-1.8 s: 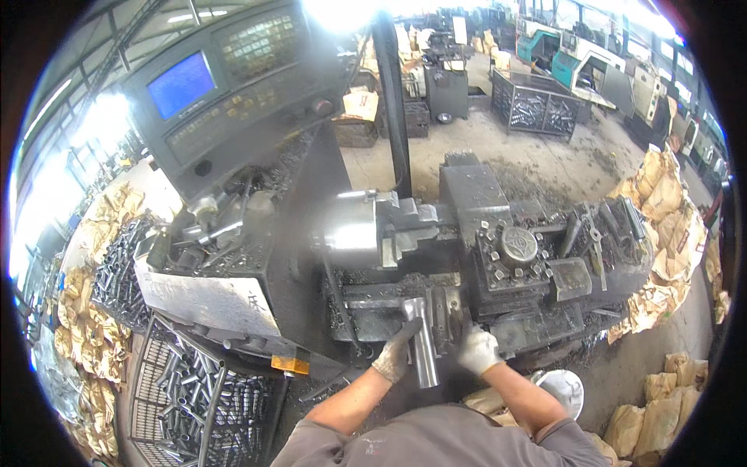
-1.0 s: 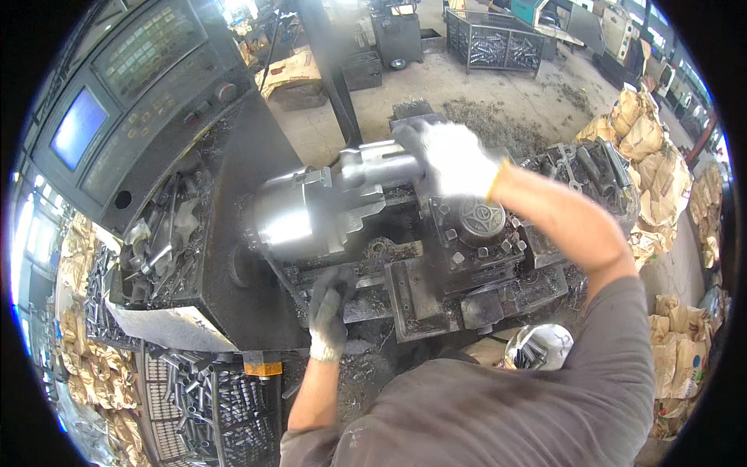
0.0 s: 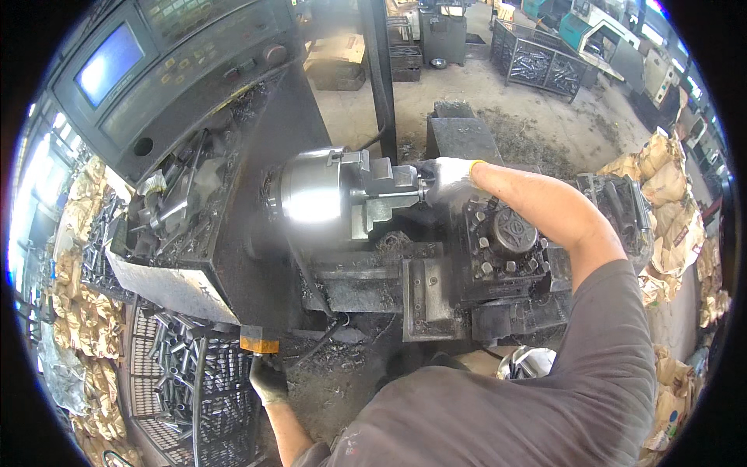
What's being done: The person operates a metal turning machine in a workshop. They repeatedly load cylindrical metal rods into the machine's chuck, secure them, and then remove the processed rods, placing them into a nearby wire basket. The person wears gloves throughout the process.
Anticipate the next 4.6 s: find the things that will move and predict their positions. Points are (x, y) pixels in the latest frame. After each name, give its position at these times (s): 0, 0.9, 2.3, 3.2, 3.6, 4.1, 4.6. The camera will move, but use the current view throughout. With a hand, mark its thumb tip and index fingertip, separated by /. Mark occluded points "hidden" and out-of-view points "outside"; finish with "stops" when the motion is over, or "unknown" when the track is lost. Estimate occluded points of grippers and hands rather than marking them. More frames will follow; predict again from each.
left hand: (254, 353)/(262, 355) (243, 114)/(215, 80) outside outside unknown
right hand: (431, 203)/(417, 184) (442, 360)/(432, 337) outside unknown

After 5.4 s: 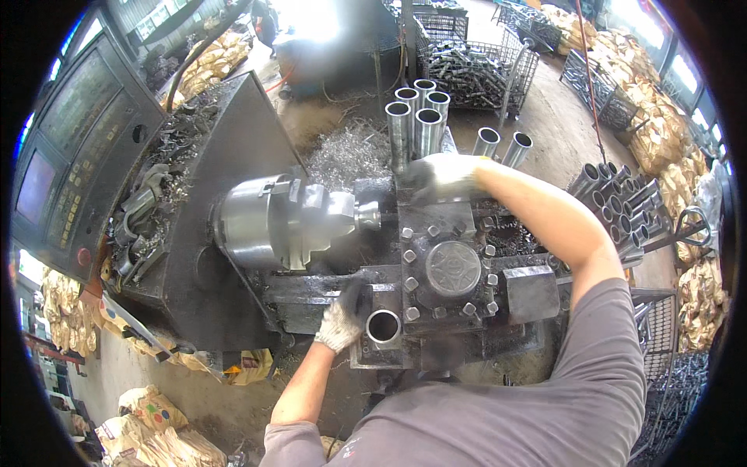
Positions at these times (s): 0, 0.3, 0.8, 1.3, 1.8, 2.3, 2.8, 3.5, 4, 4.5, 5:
shiny steel tube: (366, 215) (374, 206) (386, 191) (353, 359) (441, 372) (459, 361) stops
shiny steel tube: (383, 330) (383, 330) (383, 330) (383, 330) (383, 330) (359, 315) (320, 352) (392, 197) (377, 210) (355, 201) (379, 212)
steel split sleeve half: hidden hidden hidden (370, 369) (333, 375) (370, 354) (313, 348) hidden hidden hidden hidden
steel split sleeve half: hidden hidden hidden (371, 370) (362, 362) (362, 362) (352, 350) hidden hidden hidden hidden
left hand: (364, 305)/(362, 283) (285, 212)/(275, 183) (298, 207)/(277, 174) (361, 352)/(361, 345) (300, 348)/(338, 346) (369, 304)/(352, 280) (275, 328)/(314, 313) (348, 277)/(343, 264) (230, 372)/(242, 368) (225, 363)/(228, 370) (144, 287)/(130, 272)
right hand: (415, 205)/(412, 185) (391, 226)/(386, 223) (440, 191)/(437, 170) (382, 390)/(396, 366) (421, 379)/(430, 355) (392, 393)/(393, 375) (356, 360)/(370, 339) (425, 185)/(417, 171) (391, 234)/(380, 202) (371, 225)/(368, 191) (544, 285)/(548, 263)

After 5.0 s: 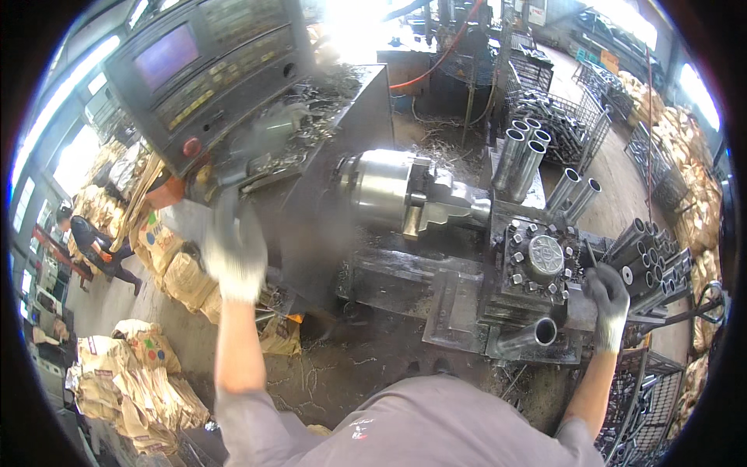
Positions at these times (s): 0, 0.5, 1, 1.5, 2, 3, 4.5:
shiny steel tube: (526, 336) (526, 336) (519, 336) outside outside hidden hidden
left hand: (243, 207)/(232, 189) (276, 194)/(258, 169) (361, 442)/(356, 443) outside outside outside unknown
right hand: (594, 282)/(596, 268) (566, 358)/(568, 344) (507, 343)/(517, 326) outside outside unknown

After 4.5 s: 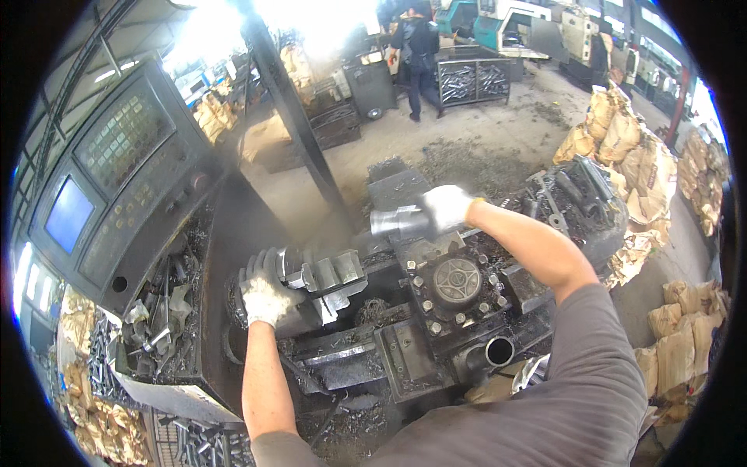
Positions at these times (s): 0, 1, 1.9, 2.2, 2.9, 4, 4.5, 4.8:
shiny steel tube: (399, 222) (449, 392) hidden hidden hidden hidden hidden hidden
shiny steel tube: (486, 356) (486, 356) (387, 402) (339, 384) (387, 248) (366, 260) stops
steel split sleeve half: (409, 215) (411, 362) (406, 343) (400, 353) (388, 240) hidden hidden hidden
steel split sleeve half: (410, 230) (386, 392) (376, 403) (334, 383) (396, 253) hidden hidden hidden
left hand: (295, 290)/(274, 249) (373, 372)/(390, 368) (381, 383)/(396, 374) (340, 366)/(318, 355) (324, 403)/(325, 396) (257, 447)/(242, 445) (198, 227)/(161, 207) (282, 344)/(268, 331)
right hand: (431, 234)/(425, 213) (474, 423)/(473, 413) (413, 383)/(412, 368) (396, 364)/(398, 347) (420, 240)/(406, 229) (410, 309)/(393, 288) (441, 407)/(432, 390) (428, 418)/(418, 405)

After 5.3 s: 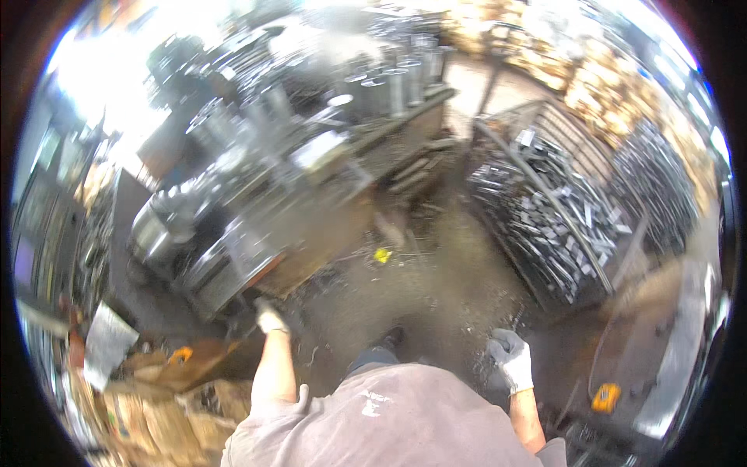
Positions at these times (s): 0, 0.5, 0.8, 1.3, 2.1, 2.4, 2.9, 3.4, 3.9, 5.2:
shiny steel tube: hidden hidden hidden hidden (524, 145) (521, 134) (458, 146) (338, 378) (202, 251) (217, 227)
shiny steel tube: hidden hidden hidden hidden hidden hidden (512, 169) (483, 109) (242, 102) (218, 126)
left hand: (255, 296)/(269, 298) (184, 363)/(177, 368) (268, 294)/(257, 295) (446, 187)/(438, 174) (471, 129)/(466, 118) (501, 143)/(508, 134) (450, 170)/(436, 162) (349, 378)/(340, 389) (232, 261)/(222, 258) (161, 236)/(140, 208)
right hand: (489, 345)/(493, 335) (400, 292)/(403, 282) (430, 277)/(429, 270) (517, 165)/(516, 165) (522, 154)/(525, 156) (523, 146)/(517, 149) (512, 175)/(514, 177) (479, 118)/(479, 105) (238, 114)/(246, 102) (162, 110)/(167, 97)

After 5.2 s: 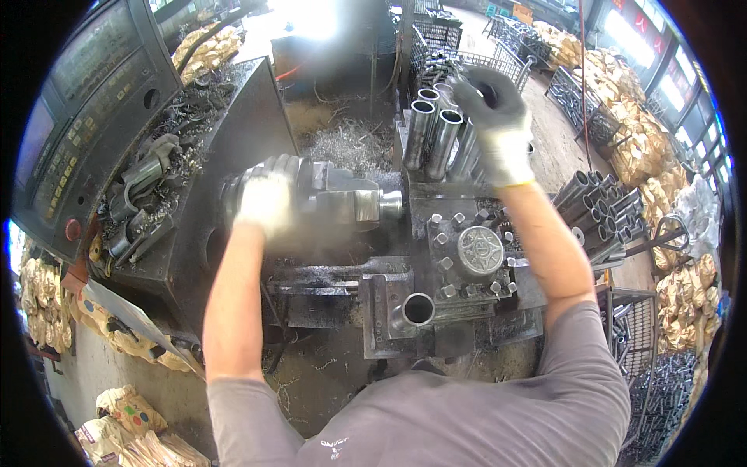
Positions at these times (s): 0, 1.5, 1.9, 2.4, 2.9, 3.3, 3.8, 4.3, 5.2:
shiny steel tube: (390, 204) (365, 346) (399, 368) (483, 320) (475, 337) stops
shiny steel tube: (413, 312) (413, 312) (413, 312) (416, 306) (341, 307) (340, 331) (394, 262) (389, 202) (384, 196)
steel split sleeve half: hidden (380, 355) (352, 365) (343, 355) (334, 343) (325, 333) (352, 276) hidden hidden
steel split sleeve half: hidden (388, 344) (382, 334) (377, 329) (371, 324) (367, 320) (356, 234) hidden hidden
left hand: (303, 220)/(293, 157) (372, 337)/(368, 330) (322, 338)/(357, 333) (421, 326)/(399, 274) (300, 284)/(327, 271) (300, 312)/(329, 292) (369, 255)/(367, 245) (253, 365)/(259, 360) (171, 351)/(149, 345)
right hand: (452, 87)/(464, 70) (394, 381)/(404, 355) (393, 388)/(392, 360) (459, 331)/(475, 312) (389, 360)/(383, 336) (368, 342)/(381, 328) (418, 288)/(400, 208) (411, 226)/(399, 200) (528, 217)/(528, 197)

